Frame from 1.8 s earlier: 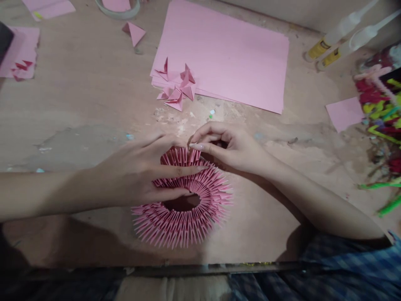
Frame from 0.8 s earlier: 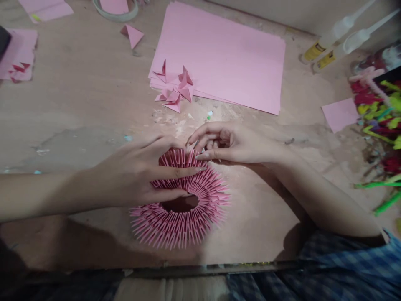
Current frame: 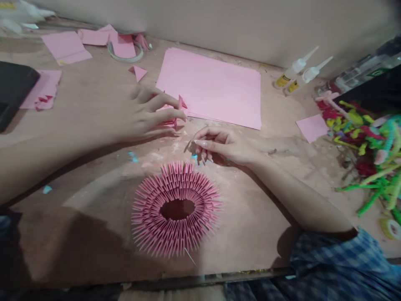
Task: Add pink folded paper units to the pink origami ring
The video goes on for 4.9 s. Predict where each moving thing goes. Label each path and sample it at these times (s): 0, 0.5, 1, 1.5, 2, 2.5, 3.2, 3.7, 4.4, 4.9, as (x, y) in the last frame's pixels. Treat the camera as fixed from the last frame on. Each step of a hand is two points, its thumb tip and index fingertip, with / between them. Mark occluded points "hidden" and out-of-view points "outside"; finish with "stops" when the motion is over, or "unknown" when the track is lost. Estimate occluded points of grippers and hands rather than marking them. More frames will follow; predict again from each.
pink folded paper unit: hidden (170, 109) (193, 136) (194, 143) (195, 149) (193, 147) (191, 149) (207, 157) (198, 127) (198, 139)
left hand: (174, 123)/(177, 113) (171, 110)/(163, 116) (182, 146)/(185, 133) (189, 145)/(188, 148) (181, 151)/(182, 144) (178, 149)/(176, 147) (187, 148)/(184, 143) (198, 142)/(196, 141) (197, 127)/(185, 135) (180, 140)/(185, 143)
right hand: (190, 145)/(192, 144) (190, 143)/(193, 145) (182, 124)/(196, 142) (180, 133)/(198, 153) (188, 136)/(198, 159) (183, 151)/(190, 140) (178, 142)/(195, 145) (178, 132)/(198, 131) (185, 115)/(199, 125) (184, 125)/(195, 131)

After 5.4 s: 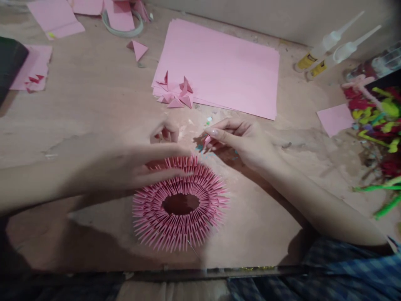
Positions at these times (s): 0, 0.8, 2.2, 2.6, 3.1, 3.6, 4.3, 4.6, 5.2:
pink folded paper unit: (207, 140) (200, 159) stops
left hand: (180, 163)/(177, 154) (183, 189)/(198, 177) (182, 186)/(200, 175) (183, 189)/(200, 174) (184, 190)/(199, 174) (182, 186)/(198, 172) (183, 187)/(198, 171) stops
right hand: (196, 133)/(208, 135) (191, 156)/(198, 152) (193, 152)/(192, 152) (192, 153)/(197, 149) (192, 155)/(197, 150) (193, 152)/(198, 148) (197, 152)/(199, 148) (194, 153)/(198, 151) (192, 154)/(198, 149)

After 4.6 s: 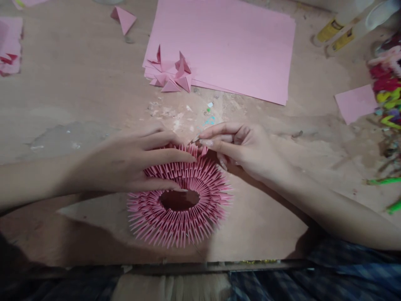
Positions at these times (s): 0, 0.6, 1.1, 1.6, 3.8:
left hand: (181, 182)/(192, 162) (182, 183)/(195, 163) (176, 179)/(198, 174) (174, 184)/(199, 174) unknown
right hand: (193, 144)/(197, 142) (189, 145)/(197, 140) (187, 150)/(192, 146) (186, 156)/(193, 144) (191, 104)/(201, 97)

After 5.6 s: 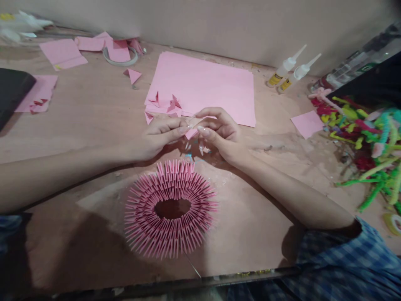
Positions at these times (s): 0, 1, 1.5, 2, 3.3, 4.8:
pink origami ring: (172, 208) (170, 203) (170, 201) (174, 197) stops
pink folded paper unit: (192, 133) (194, 144) (187, 158) (190, 150) stops
left hand: (197, 126)/(182, 143) (175, 188)/(187, 159) (171, 184)/(183, 165) (176, 181)/(185, 163) (175, 178)/(184, 161) (177, 181)/(182, 158)
right hand: (191, 132)/(197, 120) (190, 137)/(198, 136) (174, 152)/(184, 148) (179, 143)/(188, 142) (175, 150)/(187, 146) (175, 146)/(192, 145)

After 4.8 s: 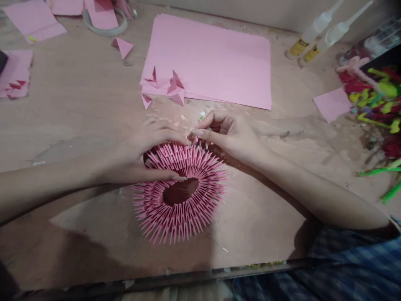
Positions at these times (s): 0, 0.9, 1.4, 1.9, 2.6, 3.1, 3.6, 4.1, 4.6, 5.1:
pink folded paper unit: (195, 140) (196, 140) (195, 141) (194, 144) (196, 147) (196, 146) (194, 148) (193, 152) (194, 146) (194, 146)
left hand: (182, 173)/(187, 148) (180, 175)/(187, 149) (180, 174)/(186, 149) (179, 170)/(192, 164) (199, 167)/(189, 144) (199, 158)/(197, 151) (202, 158)/(197, 153) (200, 161)/(188, 150) (203, 161)/(196, 142) (205, 165)/(193, 147)
right hand: (179, 135)/(198, 133) (179, 134)/(198, 133) (177, 137)/(196, 135) (176, 141)/(195, 138) (180, 144)/(199, 140) (182, 145)/(199, 141) (181, 147)/(193, 141) (184, 155)/(198, 153) (191, 121)/(195, 123) (170, 99)/(167, 93)

